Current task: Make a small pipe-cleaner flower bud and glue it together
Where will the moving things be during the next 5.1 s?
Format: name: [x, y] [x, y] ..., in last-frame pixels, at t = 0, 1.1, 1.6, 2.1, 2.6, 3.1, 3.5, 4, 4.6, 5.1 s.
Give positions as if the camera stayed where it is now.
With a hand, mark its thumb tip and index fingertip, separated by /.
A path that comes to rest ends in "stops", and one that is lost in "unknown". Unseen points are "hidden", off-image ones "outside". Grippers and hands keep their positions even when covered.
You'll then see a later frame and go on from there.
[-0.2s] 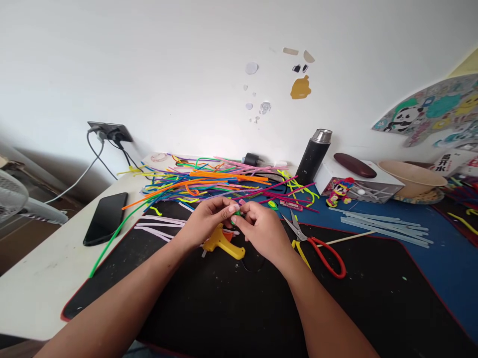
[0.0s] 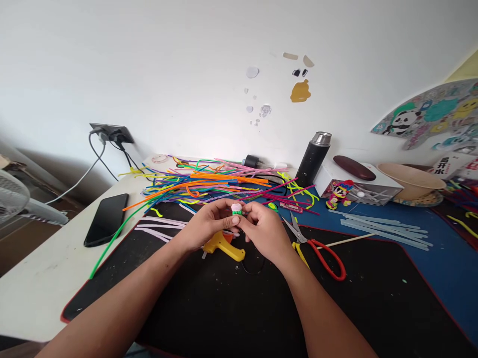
pink and green pipe-cleaner flower bud: [237, 210] [232, 212] [232, 212] [232, 211] [230, 211] [234, 213] [234, 211] [231, 213] [231, 212] [227, 205]
left hand: [243, 218]/[243, 208] [237, 206]/[235, 212] [237, 205]/[237, 207] [236, 206]/[236, 204] [235, 205]/[233, 203] [241, 213]/[235, 207] [240, 211]/[233, 206] [238, 214]/[236, 210] [238, 215]/[238, 211] [229, 199]/[229, 190]
right hand: [235, 215]/[237, 216] [238, 212]/[236, 218] [240, 212]/[238, 218] [239, 212]/[237, 218] [240, 210]/[238, 214] [238, 209]/[235, 210] [237, 209]/[233, 208] [237, 207]/[236, 210] [236, 205]/[237, 209] [241, 200]/[238, 208]

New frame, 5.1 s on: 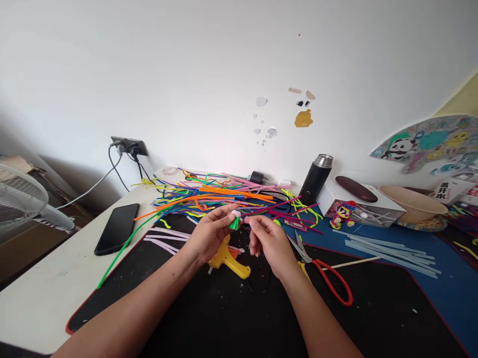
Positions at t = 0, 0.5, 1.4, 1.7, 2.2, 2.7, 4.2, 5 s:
pink and green pipe-cleaner flower bud: [235, 220] [238, 224] [243, 227] stops
left hand: [238, 215]/[237, 206] [240, 218]/[239, 209] [245, 221]/[243, 217] [247, 224]/[245, 221] [246, 222]/[244, 220] [245, 221]/[243, 218] [245, 224]/[245, 221] [247, 226]/[248, 224]

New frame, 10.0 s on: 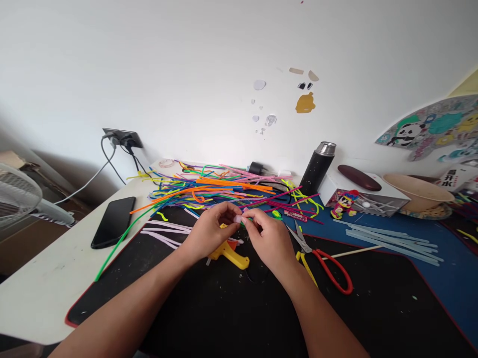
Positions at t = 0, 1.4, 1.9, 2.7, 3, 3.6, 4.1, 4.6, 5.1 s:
pink and green pipe-cleaner flower bud: [240, 221] [217, 193] [216, 196] [219, 195] [223, 197] [227, 200] stops
yellow hot glue gun: hidden [222, 244] [222, 238] [259, 209] [259, 208] [259, 211] stops
left hand: [239, 224]/[241, 217] [217, 196]/[213, 189] [218, 198]/[214, 192] [218, 195]/[215, 187] [224, 200]/[218, 189] [228, 203]/[223, 190] stops
right hand: [245, 219]/[242, 220] [224, 259]/[229, 246] [227, 249]/[227, 245] [259, 202]/[258, 218] [259, 201]/[251, 214] [252, 207]/[247, 223] [250, 208]/[248, 228] stops

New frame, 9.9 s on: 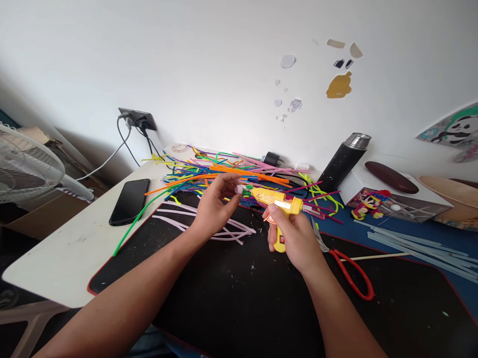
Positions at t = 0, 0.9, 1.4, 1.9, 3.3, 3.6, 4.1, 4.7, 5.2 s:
pink and green pipe-cleaner flower bud: [243, 191] [248, 192] [250, 195] [251, 196] [264, 207] [267, 207] [269, 207] [266, 209] [261, 207]
yellow hot glue gun: [279, 204] [293, 200] [291, 200] [289, 199] [285, 200] stops
left hand: [243, 193]/[240, 179] [246, 195]/[244, 179] [252, 199]/[250, 189] [252, 197]/[250, 192] [258, 212]/[263, 214] [255, 215]/[269, 219] [256, 216]/[266, 218] [263, 217]/[259, 211] [263, 209]/[252, 202]
right hand: [269, 201]/[263, 220] [276, 197]/[274, 214] [275, 199]/[276, 223] [273, 198]/[276, 230] [267, 201]/[264, 206] [264, 203]/[264, 205] [261, 206]/[266, 205] [260, 205]/[264, 207] [267, 201]/[262, 207]

